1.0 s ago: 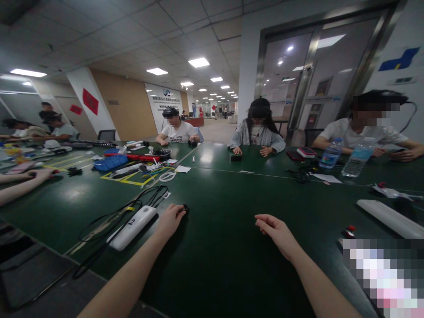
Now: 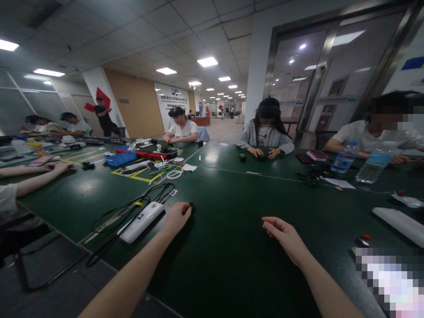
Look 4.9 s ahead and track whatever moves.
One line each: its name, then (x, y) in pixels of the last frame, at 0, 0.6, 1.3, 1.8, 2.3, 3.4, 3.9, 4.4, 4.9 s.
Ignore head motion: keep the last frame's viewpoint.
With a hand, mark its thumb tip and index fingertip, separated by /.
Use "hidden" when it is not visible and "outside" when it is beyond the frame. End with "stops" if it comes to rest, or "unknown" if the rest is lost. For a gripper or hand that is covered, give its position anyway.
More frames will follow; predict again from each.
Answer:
small black switch block: (192, 208) (191, 207) (191, 207) (186, 206) (186, 206) (181, 209) (232, 218) (246, 228) (249, 229)
left hand: (190, 209)/(190, 207) (188, 209)/(189, 208) (187, 208)/(188, 209) (185, 207)/(183, 198) (185, 207)/(185, 204) (180, 210)/(177, 203) (231, 224)/(231, 214) (245, 233)/(249, 221) (245, 233)/(250, 221)
right hand: (267, 224)/(262, 220) (267, 224)/(262, 220) (267, 224)/(262, 220) (267, 224)/(262, 220) (267, 224)/(262, 220) (267, 224)/(262, 220) (269, 224)/(264, 220) (269, 224)/(264, 219) (258, 240)/(252, 227)

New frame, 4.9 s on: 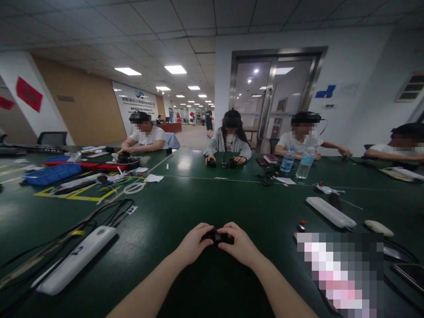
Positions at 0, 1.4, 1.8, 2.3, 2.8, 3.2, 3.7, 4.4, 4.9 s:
small black switch block: (214, 237) (214, 236) (215, 236) (214, 236) (214, 236) (214, 235) (215, 233) (185, 231) (141, 227)
small silver-rimmed button head: hidden (235, 221) (235, 220) (235, 218) (232, 221) (226, 227) (222, 230) hidden hidden
left hand: (211, 241)/(215, 228) (213, 241)/(216, 230) (212, 241)/(216, 230) (211, 241)/(216, 229) (211, 241)/(218, 231) (212, 239)/(217, 229) (222, 235)/(224, 231) (183, 235)/(187, 230) (139, 228)/(140, 224)
right hand: (222, 246)/(217, 234) (236, 222)/(235, 217) (237, 220)/(235, 217) (237, 220)/(234, 218) (234, 224)/(231, 218) (229, 231)/(226, 222) (225, 237)/(223, 230) (231, 229)/(228, 224) (231, 230)/(228, 225)

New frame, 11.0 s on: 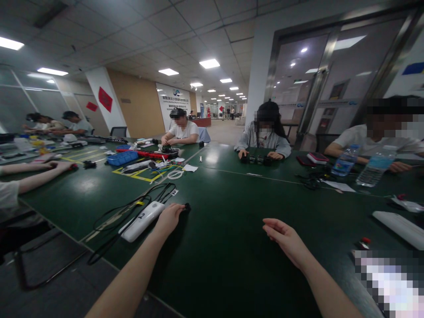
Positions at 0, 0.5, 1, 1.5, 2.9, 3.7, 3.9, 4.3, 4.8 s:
small black switch block: (186, 208) (185, 209) (183, 208) (183, 209) (256, 232) (250, 230) stops
left hand: (182, 208)/(185, 208) (178, 209)/(186, 208) (179, 209)/(180, 200) (179, 213)/(181, 200) (254, 240)/(255, 220) (248, 239)/(251, 219) stops
right hand: (268, 227)/(263, 222) (268, 228)/(263, 222) (267, 227)/(263, 222) (268, 227)/(264, 222) (275, 223)/(272, 219) (271, 226)/(266, 222) (265, 233)/(261, 228) (261, 241)/(256, 231) (261, 239)/(257, 232)

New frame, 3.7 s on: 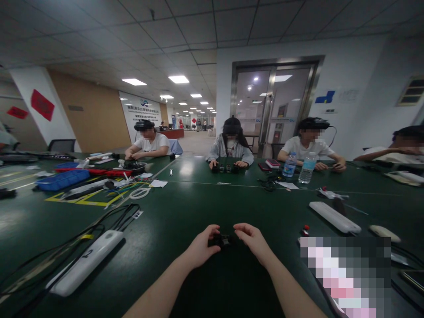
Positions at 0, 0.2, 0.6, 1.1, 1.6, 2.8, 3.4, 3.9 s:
small silver-rimmed button head: hidden hidden hidden hidden (237, 224) (233, 228) (227, 232) hidden
left hand: (218, 250)/(220, 228) (217, 249)/(219, 228) (218, 249)/(219, 228) (218, 248)/(219, 227) (217, 248)/(219, 227) (217, 249)/(221, 228) (223, 242)/(225, 231) (224, 243)/(227, 240)
right hand: (237, 231)/(233, 228) (231, 240)/(228, 235) (228, 248)/(224, 239) (228, 246)/(225, 241) (237, 227)/(236, 224) (233, 232)/(233, 226) (230, 237)/(227, 231) (231, 235)/(228, 227)

